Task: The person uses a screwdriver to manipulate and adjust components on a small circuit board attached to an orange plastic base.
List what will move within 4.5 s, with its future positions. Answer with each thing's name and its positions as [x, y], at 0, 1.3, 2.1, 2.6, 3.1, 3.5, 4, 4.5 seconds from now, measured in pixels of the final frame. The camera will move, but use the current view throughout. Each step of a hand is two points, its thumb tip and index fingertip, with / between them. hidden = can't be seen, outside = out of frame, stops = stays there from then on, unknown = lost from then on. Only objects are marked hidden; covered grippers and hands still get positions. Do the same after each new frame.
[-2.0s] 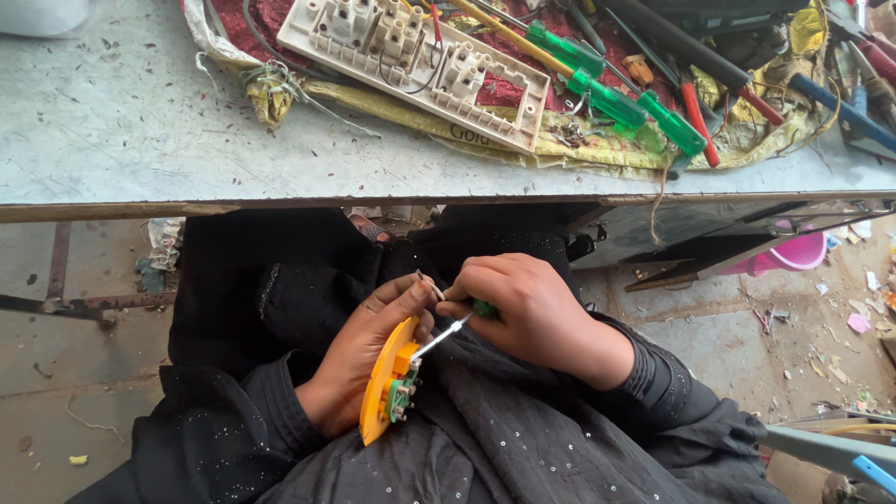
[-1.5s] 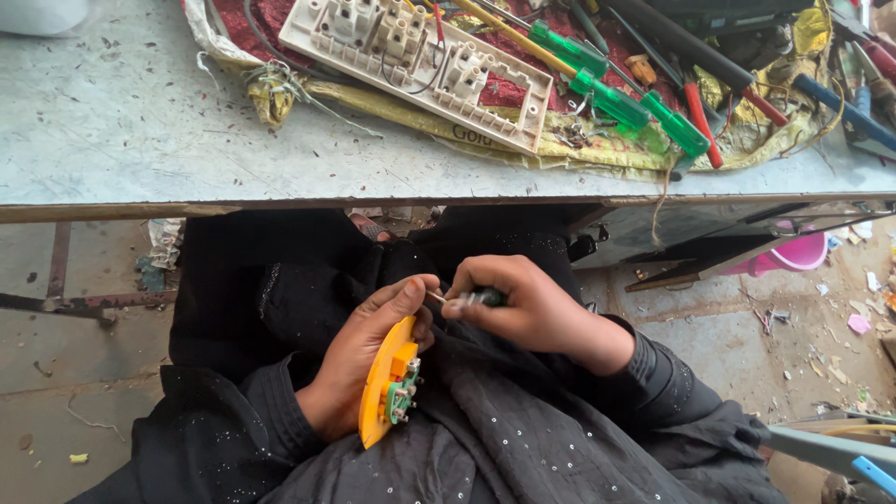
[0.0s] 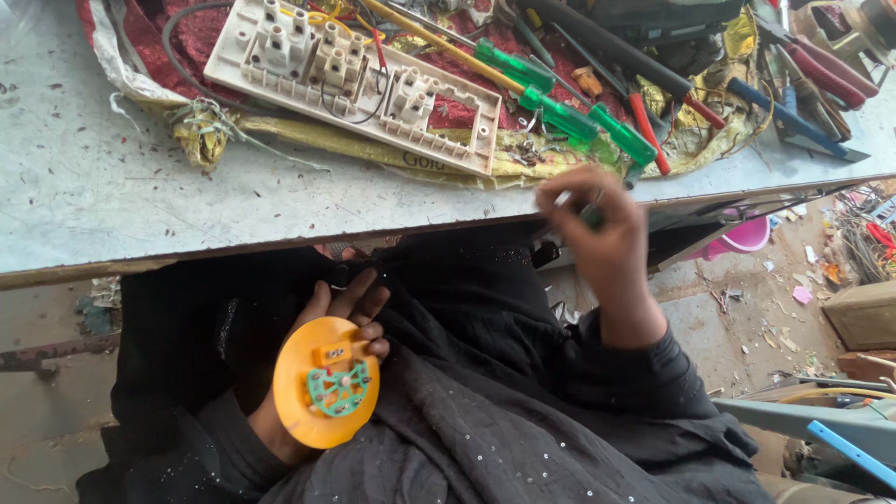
orange round plastic base with green circuit board: [326, 382] [309, 333] [303, 345] [294, 367] [307, 343] [306, 334] [295, 341] [299, 338]
small green-handled screwdriver: [588, 214] [467, 344] [453, 342] [446, 355] [431, 337] [428, 329] [441, 327] [449, 321]
left hand: [323, 284]/[371, 276] [186, 326]/[342, 226] [164, 363]/[335, 225] [209, 456]/[312, 241] [302, 423]/[324, 251] [298, 406]/[318, 242] [270, 386]/[300, 233] [259, 368]/[306, 233]
right hand: [537, 212]/[542, 199] [497, 358]/[449, 326] [482, 363]/[439, 330] [477, 367]/[425, 340] [456, 357]/[412, 326] [462, 356]/[420, 316] [457, 344]/[450, 307] [457, 335]/[446, 306]

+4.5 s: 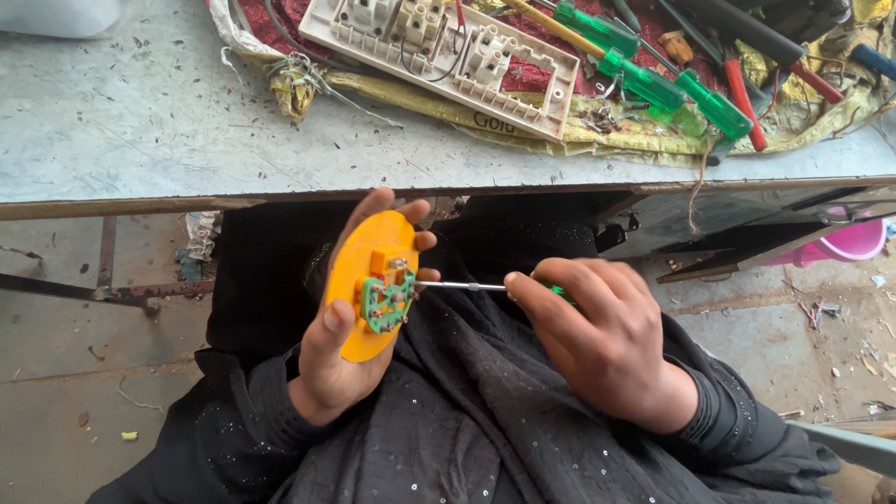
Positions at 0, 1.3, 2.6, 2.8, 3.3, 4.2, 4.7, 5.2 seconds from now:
orange round plastic base with green circuit board: [372, 286] [431, 312] [426, 314] [430, 316] [439, 331] [431, 316] [414, 297] [390, 286]
small green-handled screwdriver: [512, 288] [503, 370] [482, 373] [483, 373] [478, 381] [496, 357] [632, 196] [492, 339]
left hand: [339, 302]/[383, 192] [386, 252]/[477, 252] [384, 256]/[468, 256] [394, 260]/[472, 261] [426, 273]/[490, 286] [404, 255]/[477, 266] [361, 251]/[448, 231] [328, 260]/[413, 208]
right hand: [518, 304]/[511, 272] [476, 359]/[468, 330] [479, 354]/[455, 334] [482, 360]/[461, 339] [493, 390]/[466, 353] [492, 348]/[496, 318] [609, 206]/[603, 171] [514, 365]/[484, 330]

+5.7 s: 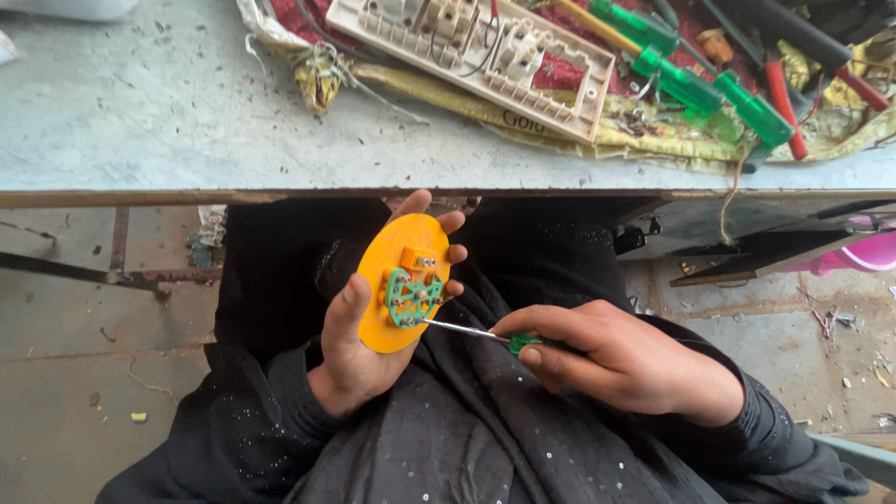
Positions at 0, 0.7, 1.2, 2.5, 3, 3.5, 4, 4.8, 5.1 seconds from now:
orange round plastic base with green circuit board: [403, 281] [407, 278] [421, 285] [422, 289] [439, 302] [438, 305] [438, 308] [431, 301] [417, 298]
small green-handled screwdriver: [507, 340] [502, 319] [525, 299] [529, 357] [494, 376] [492, 368] [481, 372] [668, 182] [526, 325]
left hand: [349, 276]/[425, 201] [390, 267]/[423, 204] [383, 256]/[441, 209] [373, 245]/[449, 218] [405, 270]/[467, 230] [406, 277]/[466, 232] [405, 275]/[466, 236] [377, 250]/[465, 237] [356, 274]/[448, 222]
right hand: [525, 354]/[495, 335] [538, 344]/[488, 305] [539, 313]/[501, 288] [517, 321]/[510, 310] [452, 348]/[456, 330] [452, 356]/[459, 335] [456, 352]/[453, 332] [663, 192]/[672, 147] [520, 353]/[493, 294]

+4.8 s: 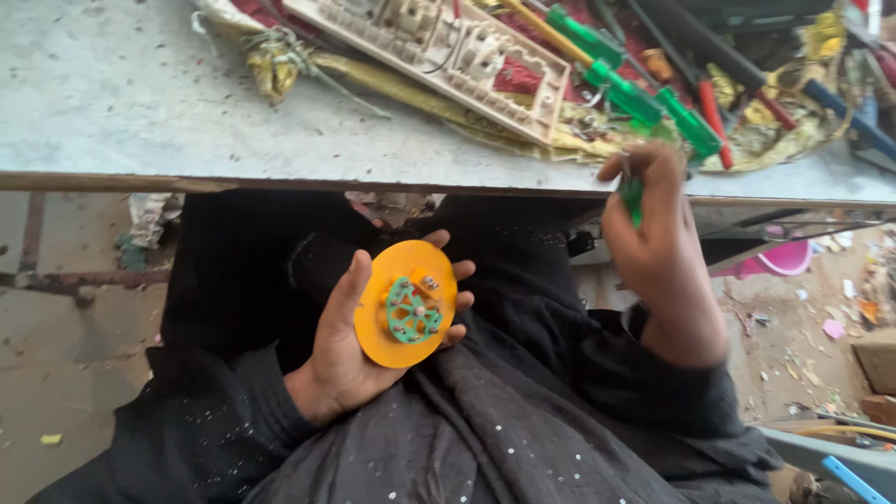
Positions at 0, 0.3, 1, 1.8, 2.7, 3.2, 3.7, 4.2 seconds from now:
orange round plastic base with green circuit board: [406, 304] [394, 300] [390, 301] [388, 289] [384, 291] [388, 295] [395, 300] [413, 308]
small green-handled screwdriver: [631, 190] [500, 326] [485, 332] [485, 311] [490, 307] [495, 312] [493, 318] [502, 318]
left hand: [352, 251]/[439, 240] [333, 275]/[423, 225] [348, 293]/[419, 223] [369, 283]/[407, 213] [374, 283]/[401, 215] [348, 274]/[407, 215] [336, 258]/[428, 220] [422, 341]/[425, 227]
right hand: [627, 199]/[635, 158] [495, 354]/[468, 296] [489, 358]/[458, 321] [497, 341]/[460, 296] [499, 326]/[501, 297] [511, 335]/[501, 293] [498, 343]/[495, 302] [504, 340]/[499, 302]

